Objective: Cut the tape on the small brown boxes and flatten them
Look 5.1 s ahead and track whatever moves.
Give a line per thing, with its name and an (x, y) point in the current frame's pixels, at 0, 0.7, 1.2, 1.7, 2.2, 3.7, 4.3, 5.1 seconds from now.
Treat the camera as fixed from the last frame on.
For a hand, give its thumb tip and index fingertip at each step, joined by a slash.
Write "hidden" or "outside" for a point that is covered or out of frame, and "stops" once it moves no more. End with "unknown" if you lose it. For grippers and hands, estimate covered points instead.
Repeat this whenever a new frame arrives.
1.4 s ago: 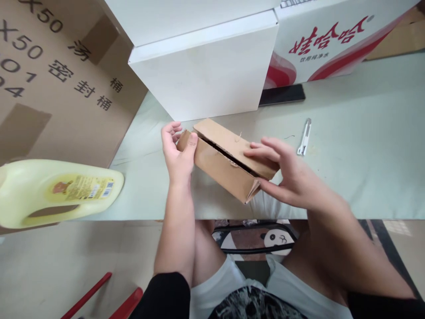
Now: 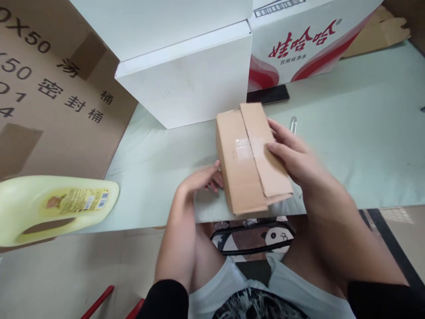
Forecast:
small brown cardboard box: (252, 159) (233, 163) (238, 163) (238, 163) (248, 160) (247, 161) (211, 148) (228, 141)
white and silver utility knife: (293, 126) (294, 129) (272, 136) (300, 118) (302, 114) (303, 107) (287, 128) (287, 128)
left hand: (222, 160)/(221, 178) (222, 159)/(229, 151) (229, 161)/(233, 146) (224, 166)/(234, 147) (237, 164)/(240, 145) (242, 162)/(239, 151) (159, 154)/(163, 157) (197, 155)/(196, 141)
right hand: (265, 146)/(259, 119) (274, 145)/(277, 137) (276, 148)/(274, 135) (314, 117)/(316, 115) (309, 117)/(321, 120) (304, 125)/(292, 120) (266, 140)/(253, 150) (260, 150)/(258, 142)

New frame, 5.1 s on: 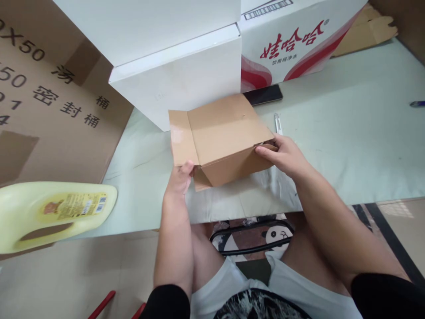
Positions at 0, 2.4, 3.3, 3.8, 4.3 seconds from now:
small brown cardboard box: (222, 142) (240, 181) (305, 97) (332, 73) (355, 53)
white and silver utility knife: (278, 126) (278, 126) (278, 126) (278, 126) (269, 135)
left hand: (191, 157)/(191, 142) (184, 148)/(194, 151) (185, 145)/(185, 148) (189, 145)/(191, 150) (177, 145)/(182, 152)
right hand: (253, 149)/(252, 142) (262, 144)/(269, 149) (313, 151)/(316, 141) unknown

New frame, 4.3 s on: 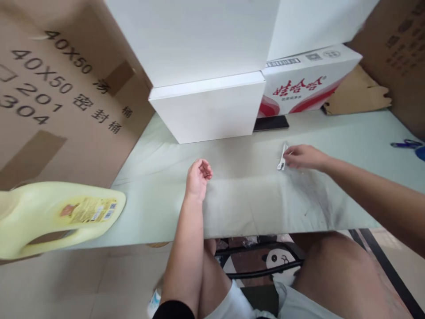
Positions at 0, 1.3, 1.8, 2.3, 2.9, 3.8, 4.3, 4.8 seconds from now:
small brown cardboard box: hidden (138, 86) (140, 83) (142, 81) (147, 167) (257, 166) (261, 169) (249, 175)
left hand: (202, 158)/(205, 165) (147, 153)/(153, 156) unknown
right hand: (282, 156)/(285, 154) (228, 171)/(225, 165) (227, 171)/(222, 166) (227, 171)/(223, 167) (230, 172)/(225, 166) (247, 196)/(235, 188) (283, 184)/(280, 184) (272, 190)/(276, 188)

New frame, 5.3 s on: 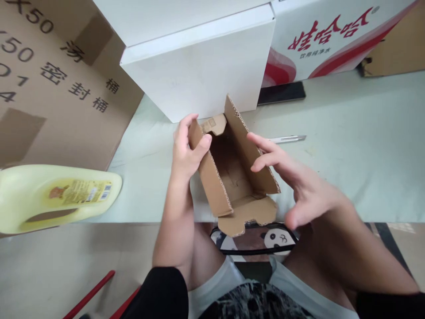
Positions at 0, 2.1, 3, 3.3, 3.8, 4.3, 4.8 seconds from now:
small brown cardboard box: (234, 167) (250, 137) (242, 161) (245, 160) (257, 161) (247, 160) (247, 160)
white and silver utility knife: (286, 139) hidden (275, 141) (283, 134) (358, 162) (276, 172) (288, 186)
left hand: (208, 138)/(198, 116) (216, 151)/(225, 173) (234, 157)/(237, 143) (228, 162)/(236, 136) (253, 163)/(237, 121) (250, 163)/(238, 123) (245, 157)/(236, 127)
right hand: (272, 224)/(252, 177) (295, 142)/(290, 94) (278, 149)/(269, 136) (285, 138)/(281, 132) (313, 142)/(326, 147) (259, 165)/(255, 160) (267, 175)/(263, 178)

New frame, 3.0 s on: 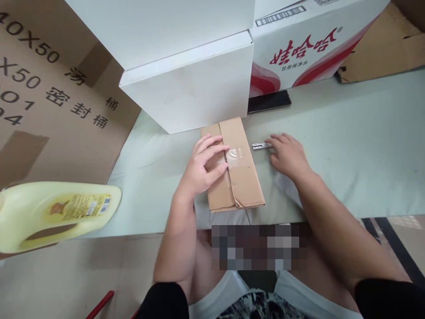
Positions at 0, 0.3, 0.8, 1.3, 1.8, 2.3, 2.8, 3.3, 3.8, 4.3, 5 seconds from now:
small brown cardboard box: (232, 167) (234, 166) (245, 167) (237, 165) (238, 166) (243, 161) (220, 162) (216, 166) (234, 177) (230, 177) (236, 169)
white and silver utility knife: (267, 145) (274, 139) (331, 162) (264, 175) (275, 188) (342, 161) (273, 151) (279, 147) stops
left hand: (227, 164)/(230, 150) (222, 169)/(228, 144) (245, 168)/(228, 130) (243, 168)/(228, 132) (237, 163)/(227, 136) (235, 159)/(229, 145) (196, 152)/(191, 152) (188, 164)/(189, 161) (177, 151)/(154, 132) (201, 166)/(183, 135) (195, 173)/(181, 134)
right hand: (270, 153)/(262, 142) (276, 143)/(272, 137) (292, 146)/(303, 150) (249, 170)/(245, 165) (257, 179)/(254, 181) (321, 150)/(322, 153) (275, 154)/(265, 147) (241, 202)/(226, 171) (270, 161)/(252, 160) (261, 154)/(263, 146) (251, 168)/(272, 119)

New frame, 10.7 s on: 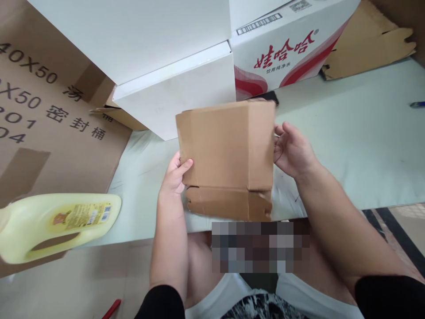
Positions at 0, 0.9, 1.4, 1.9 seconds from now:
small brown cardboard box: (227, 159) (209, 112) outside outside
left hand: (194, 160)/(190, 151) (191, 151)/(187, 149) (201, 154)/(195, 157) (200, 152)/(195, 156)
right hand: (275, 121)/(264, 131) (247, 154)/(241, 147) (371, 114)/(396, 115) (385, 56)/(403, 40)

